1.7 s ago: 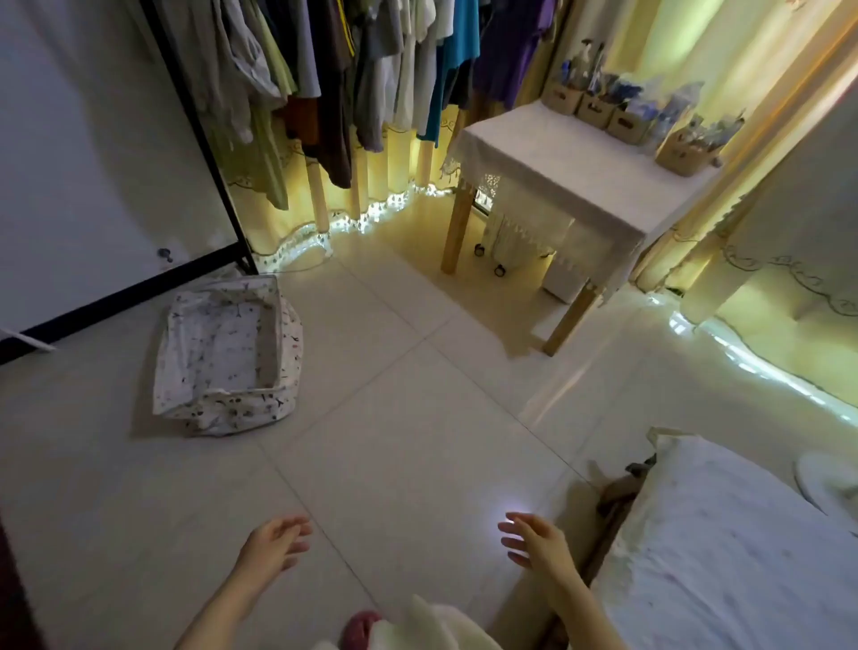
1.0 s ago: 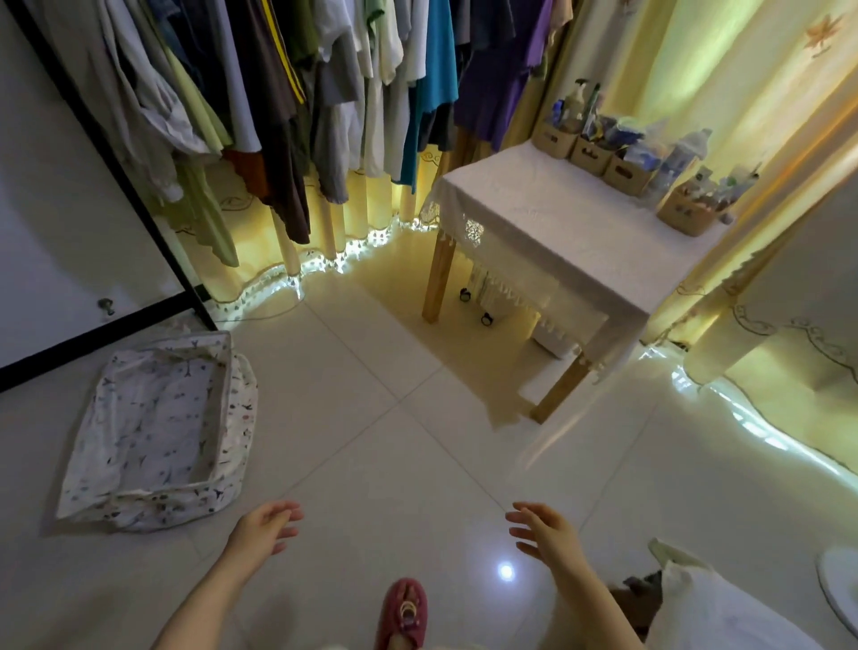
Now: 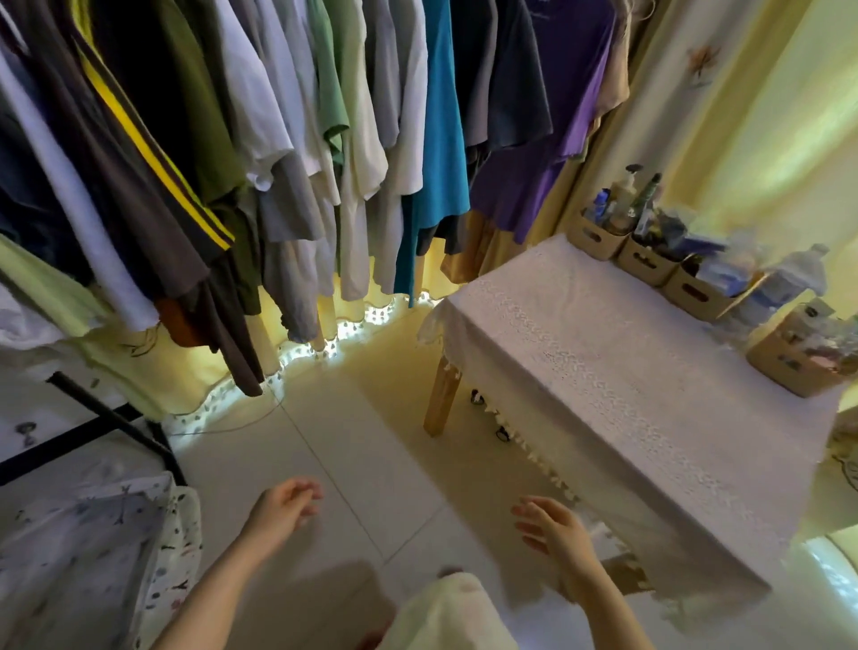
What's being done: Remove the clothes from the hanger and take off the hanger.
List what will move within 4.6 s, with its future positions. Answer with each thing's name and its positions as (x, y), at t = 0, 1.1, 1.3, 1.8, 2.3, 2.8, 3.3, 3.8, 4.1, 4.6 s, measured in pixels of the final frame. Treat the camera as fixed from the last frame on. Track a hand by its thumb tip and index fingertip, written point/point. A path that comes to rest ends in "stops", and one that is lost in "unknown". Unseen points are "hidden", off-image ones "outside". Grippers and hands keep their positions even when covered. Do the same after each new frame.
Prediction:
bunch of grey, white and teal shirts on hangers: (440, 147) (440, 147) (440, 147) (411, 142) (386, 147) (386, 142) (395, 117) (461, 158) (539, 211) (576, 301)
left hand: (305, 496)/(317, 492) (419, 104)/(433, 99) outside outside outside outside outside (461, 2)/outside (579, 68)/(582, 57) (631, 279)/(638, 277)
right hand: (528, 507)/(517, 504) (519, 143)/(511, 144) (542, 37)/(533, 39) outside outside outside outside outside (602, 82)/(602, 84) (671, 297)/(671, 305)

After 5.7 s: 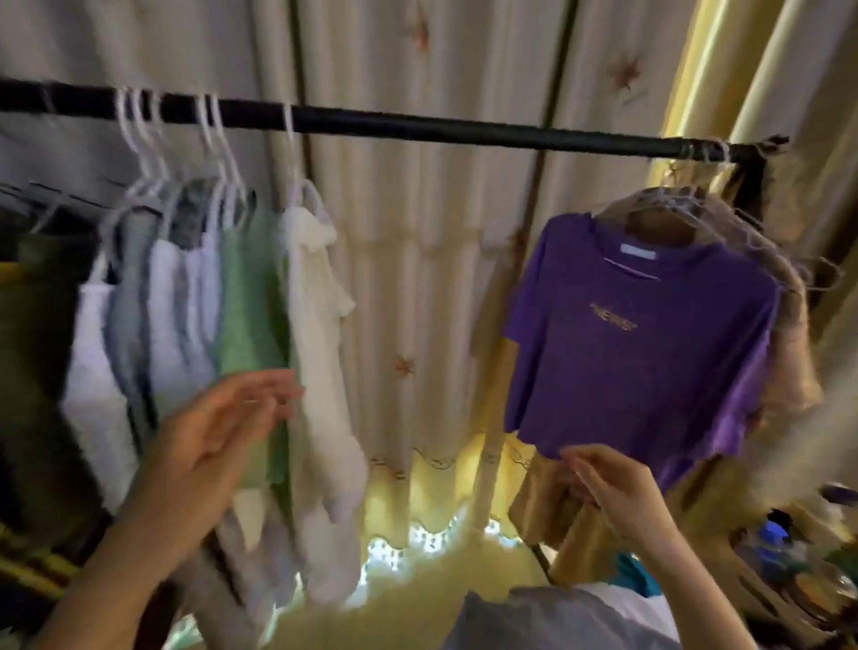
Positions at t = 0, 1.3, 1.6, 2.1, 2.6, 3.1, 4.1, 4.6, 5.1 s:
bunch of olive, white and green shirts on hangers: (201, 362) (177, 369) (196, 364) (229, 358) (230, 358) (258, 330) (332, 435) outside outside
left hand: (275, 397)/(293, 382) (96, 231)/(130, 214) (127, 208)/(158, 198) (153, 224)/(170, 194) (177, 213)/(192, 198) (224, 187)/(205, 143) (391, 259)/(416, 219) (831, 572)/outside outside
right hand: (573, 467)/(559, 464) (231, 198)/(224, 196) (161, 190)/(191, 193) (174, 192)/(223, 208) (185, 218)/(231, 205) (225, 191)/(252, 167) (412, 312)/(422, 260) outside outside

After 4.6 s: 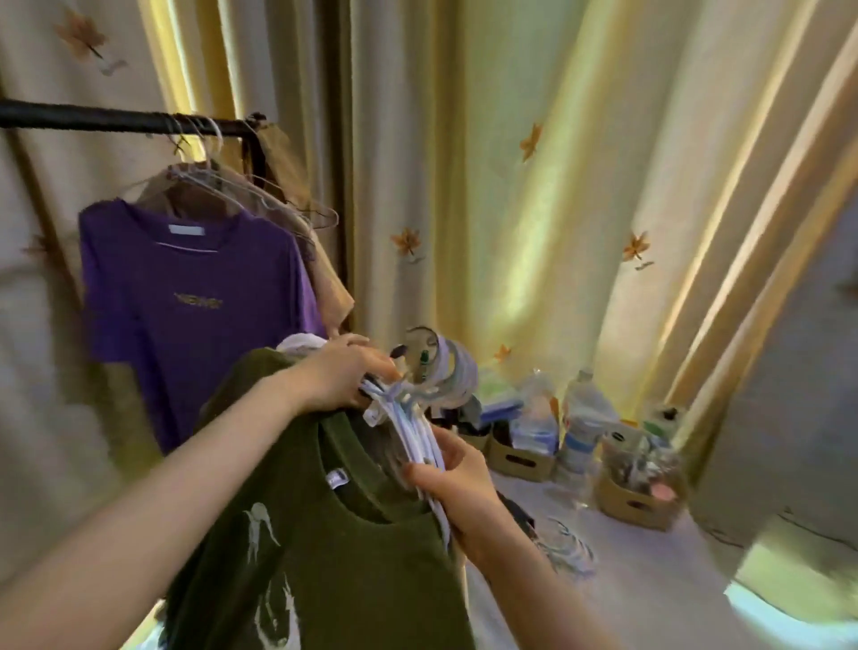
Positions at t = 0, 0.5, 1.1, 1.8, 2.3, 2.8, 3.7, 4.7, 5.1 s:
bunch of olive, white and green shirts on hangers: (328, 536) (435, 566) (420, 565) (428, 569) stops
blue wire hanger: hidden hidden (536, 541) (520, 504) (511, 505) (506, 540) (492, 522) (510, 513) (651, 541)
left hand: (375, 403)/(402, 377) (498, 518)/(511, 487) (453, 566)/(467, 537) (484, 488)/(470, 463) (466, 476)/(478, 472) (500, 522)/(511, 521) (472, 460)/(470, 463) (481, 464)/(484, 468) (448, 490)/(448, 472)
right hand: (395, 477)/(403, 434) (521, 556)/(529, 539) (533, 563)/(541, 561) (516, 484)/(503, 482) (507, 495)/(500, 498) (518, 518)/(514, 521) (551, 574)/(556, 571) (555, 517)/(543, 529) (728, 573)/(716, 588)

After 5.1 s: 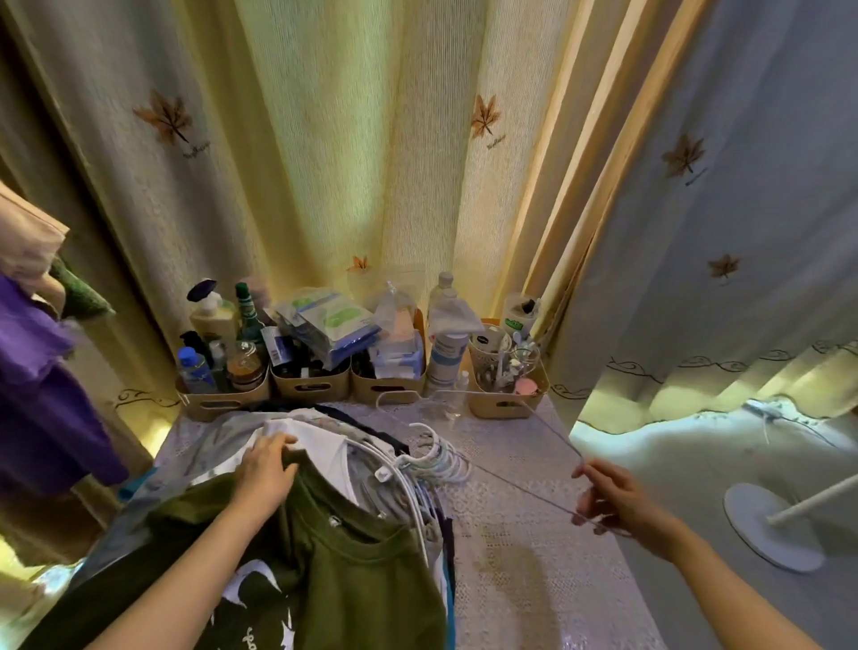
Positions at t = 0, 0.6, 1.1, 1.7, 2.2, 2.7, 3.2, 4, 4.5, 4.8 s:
blue wire hanger: (516, 449) (541, 491) (531, 485) stops
white plastic hanger: (395, 476) (395, 476) (403, 479) (387, 465) (385, 466) (347, 444) (343, 452) (403, 460) (554, 475) (543, 506)
left hand: (295, 461)/(294, 438) (414, 515)/(413, 506) (407, 532)/(418, 524) (331, 447)/(332, 427) (379, 454)/(381, 445) (327, 421)/(335, 418) (313, 425)/(321, 417) (374, 425)/(383, 415) (352, 463)/(357, 435) (360, 458)/(374, 436)
right hand: (584, 468)/(573, 481) (587, 554)/(589, 554) (427, 488)/(419, 493) (390, 487)/(389, 463) (390, 490)/(384, 462) (385, 533)/(380, 527) (412, 571)/(409, 549) (488, 438)/(475, 436) (600, 481)/(593, 466) (584, 511)/(580, 504)

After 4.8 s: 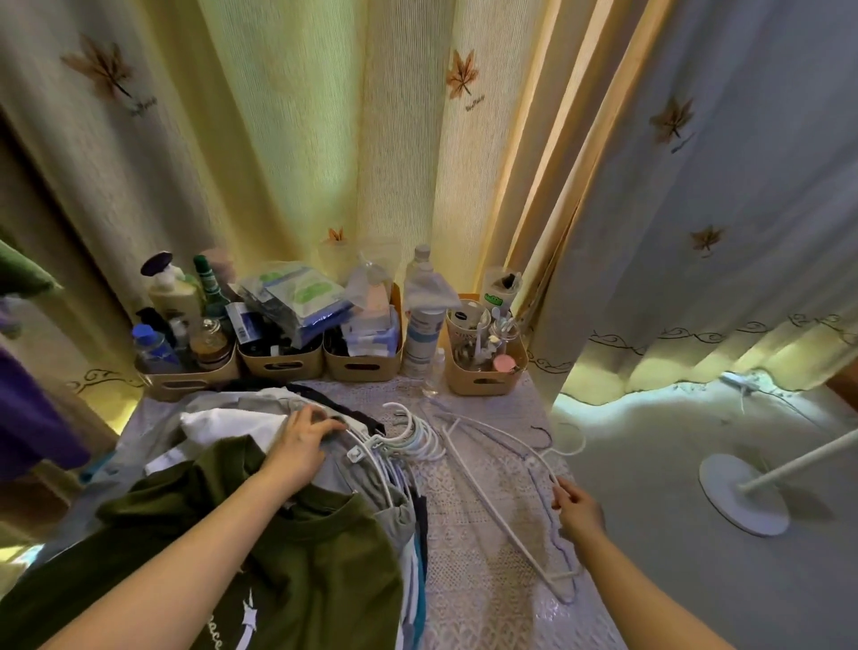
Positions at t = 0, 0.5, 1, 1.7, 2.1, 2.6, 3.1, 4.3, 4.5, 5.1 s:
bunch of olive, white and green shirts on hangers: (248, 543) (248, 543) (248, 543) (248, 543) (248, 543) (248, 543) (248, 543) (199, 566) (204, 570) (204, 562)
white plastic hanger: (516, 482) (489, 501) stops
white plastic hanger: (362, 453) (349, 456) (313, 444) (307, 464) (336, 476) (505, 459) (516, 490) (480, 513) stops
left hand: (328, 438)/(344, 415) (336, 439)/(344, 416) (300, 426)/(302, 410) (309, 409)/(305, 421) (338, 404)/(339, 408) (342, 452)/(356, 416) (341, 464)/(359, 434) (331, 494)/(342, 492) (297, 575)/(298, 561) (368, 558)/(375, 530)
right hand: (557, 486)/(553, 479) (500, 479)/(499, 475) (369, 496)/(364, 498) (365, 550)/(369, 539) (381, 505)/(377, 514) (578, 497)/(562, 521) (553, 540)/(561, 556) (279, 632)/(266, 629) (349, 515)/(343, 529) (384, 506)/(384, 502)

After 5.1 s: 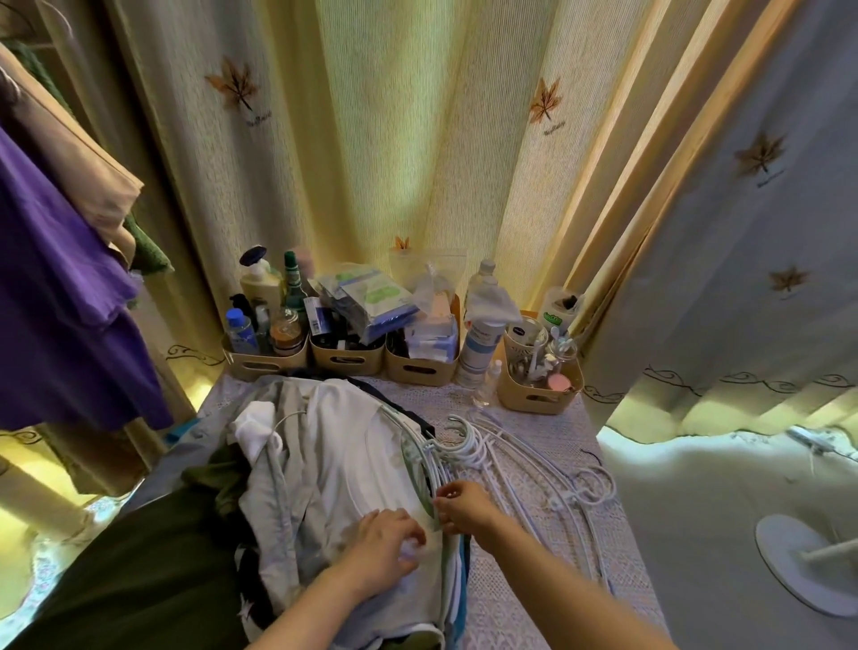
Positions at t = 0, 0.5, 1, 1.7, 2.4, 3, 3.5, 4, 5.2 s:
pale green plastic hanger: (429, 469) (405, 448) (436, 449) (573, 519) (568, 506) stops
thin grey wire hanger: hidden hidden hidden (430, 457) (424, 461) (417, 449) (414, 445) (397, 436) (389, 436)
left hand: (418, 551)/(425, 526) (435, 579)/(426, 568) (402, 551)/(393, 556) (414, 523)/(419, 504) (284, 540)/(289, 530) (319, 504)/(305, 482) (422, 552)/(409, 545) (416, 547)/(404, 539) (353, 386)/(357, 382)
right hand: (435, 504)/(435, 501) (405, 470)/(416, 470) (458, 419)/(446, 427) (611, 553)/(605, 555) (439, 486)/(431, 488) (418, 473)/(406, 474) (414, 459)/(408, 468) (398, 450)/(389, 459) (388, 424)/(383, 434)

